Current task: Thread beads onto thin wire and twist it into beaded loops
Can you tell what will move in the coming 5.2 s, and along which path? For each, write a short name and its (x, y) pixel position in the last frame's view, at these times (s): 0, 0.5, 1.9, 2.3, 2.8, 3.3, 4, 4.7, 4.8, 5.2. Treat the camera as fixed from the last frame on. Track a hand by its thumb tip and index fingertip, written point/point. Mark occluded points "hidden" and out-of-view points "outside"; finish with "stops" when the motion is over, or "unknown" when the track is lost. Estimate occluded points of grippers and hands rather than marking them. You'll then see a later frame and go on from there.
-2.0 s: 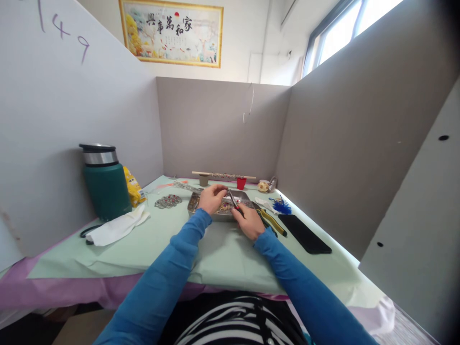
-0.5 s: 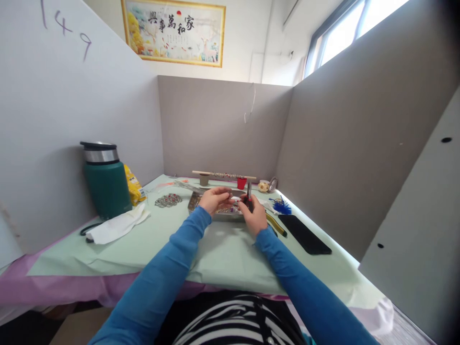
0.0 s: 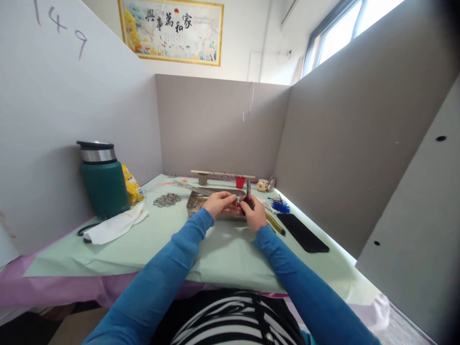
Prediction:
black-handled pliers: (249, 195) (235, 205) stops
small beaded wire ring: (238, 198) (229, 190) (230, 190) (231, 192) (231, 192) (230, 190) stops
left hand: (239, 197)/(237, 201) (228, 190)/(228, 191) (231, 191)/(231, 186) (232, 191)/(230, 185) (232, 192)/(232, 186) (232, 191)/(231, 187) (232, 190)/(231, 186) (233, 190)/(232, 188) (233, 190)/(232, 187) (233, 189)/(233, 191)
right hand: (243, 201)/(242, 202) (235, 203)/(231, 209) (232, 204)/(228, 210) (231, 206)/(227, 212) (229, 209)/(225, 211) (230, 208)/(223, 208) (231, 207)/(226, 208) (234, 206)/(231, 210) (234, 206)/(232, 212) (232, 209)/(233, 215)

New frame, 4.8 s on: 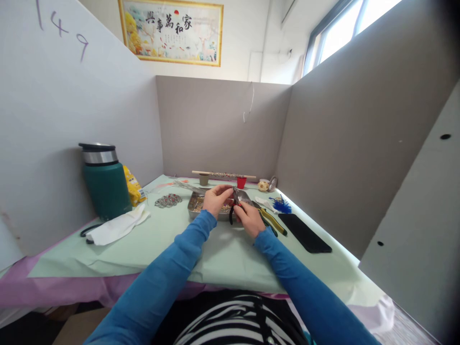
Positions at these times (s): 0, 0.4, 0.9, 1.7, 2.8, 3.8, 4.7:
left hand: (235, 190)/(233, 188) (234, 189)/(235, 192) (232, 188)/(228, 189) (233, 190)/(230, 188) (235, 192)/(232, 189) (242, 197)/(247, 196) (239, 198)/(241, 195)
right hand: (235, 206)/(234, 212) (233, 209)/(234, 215) (232, 208)/(237, 218) (234, 206)/(232, 210) (238, 216)/(228, 206) (243, 197)/(241, 209) (243, 200)/(248, 212)

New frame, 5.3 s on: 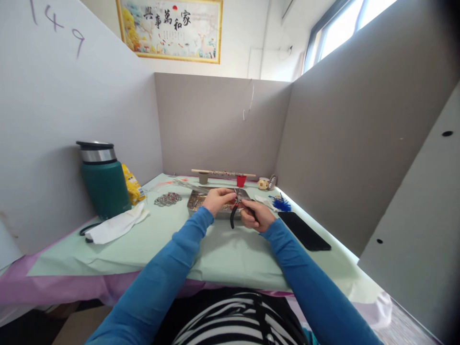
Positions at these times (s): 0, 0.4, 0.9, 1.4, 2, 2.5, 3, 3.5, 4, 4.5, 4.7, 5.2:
black-handled pliers: (239, 206) (241, 205) (242, 208) (228, 229) (227, 233) stops
small beaded wire ring: (236, 193) (237, 191) (237, 192) (228, 185) (238, 196) (238, 198) (237, 199) (237, 199) (239, 197) (238, 199) stops
left hand: (239, 195)/(238, 195) (237, 192)/(236, 194) (237, 194)/(235, 191) (226, 184)/(226, 186) (238, 195)/(236, 198) (234, 190)/(235, 190) (236, 198)/(236, 188) (236, 197)/(242, 185) (225, 180)/(238, 176) (227, 183)/(247, 180) (224, 180)/(247, 181) (217, 176)/(242, 180)
right hand: (242, 200)/(244, 212) (243, 198)/(254, 215) (244, 201)/(235, 212) (227, 221)/(230, 229) (241, 199)/(241, 198) (241, 198)/(242, 197) (240, 199)/(239, 197) (239, 200)/(238, 200) (245, 194)/(238, 198) (240, 198)/(240, 205) (240, 197)/(241, 205) (238, 201)/(238, 202)

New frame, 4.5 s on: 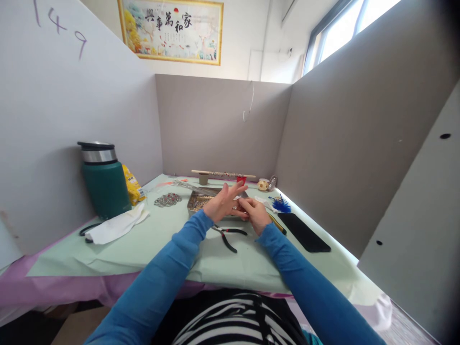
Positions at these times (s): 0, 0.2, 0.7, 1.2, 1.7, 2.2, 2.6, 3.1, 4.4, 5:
left hand: (227, 183)/(247, 181) (224, 181)/(247, 182) (217, 177)/(242, 181) (238, 195)/(251, 187) (233, 189)/(248, 185) (229, 186)/(249, 185) (230, 185)/(248, 184) (240, 196)/(252, 189) (231, 188)/(247, 186) (228, 184)/(246, 184)

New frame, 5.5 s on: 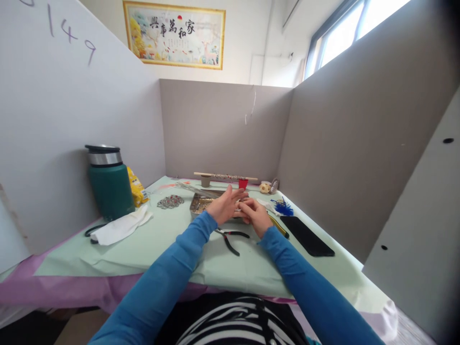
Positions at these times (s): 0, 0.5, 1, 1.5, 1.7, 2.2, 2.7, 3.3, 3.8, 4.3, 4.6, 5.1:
small beaded wire ring: (239, 204) (242, 200) (246, 196) (243, 201) stops
left hand: (231, 185)/(248, 191) (231, 185)/(247, 191) (235, 189)/(239, 190) (243, 202)/(242, 200) (243, 201)/(241, 201) (240, 198)/(241, 202) (241, 199)/(242, 204) (240, 199)/(240, 203) (242, 202)/(240, 207) stops
right hand: (241, 203)/(243, 207) (242, 202)/(244, 202) (252, 195)/(247, 196) (245, 199)/(244, 204) (244, 200)/(243, 204) (246, 200)/(244, 201) (246, 200)/(245, 206) (245, 199)/(245, 206) (243, 202)/(242, 200) stops

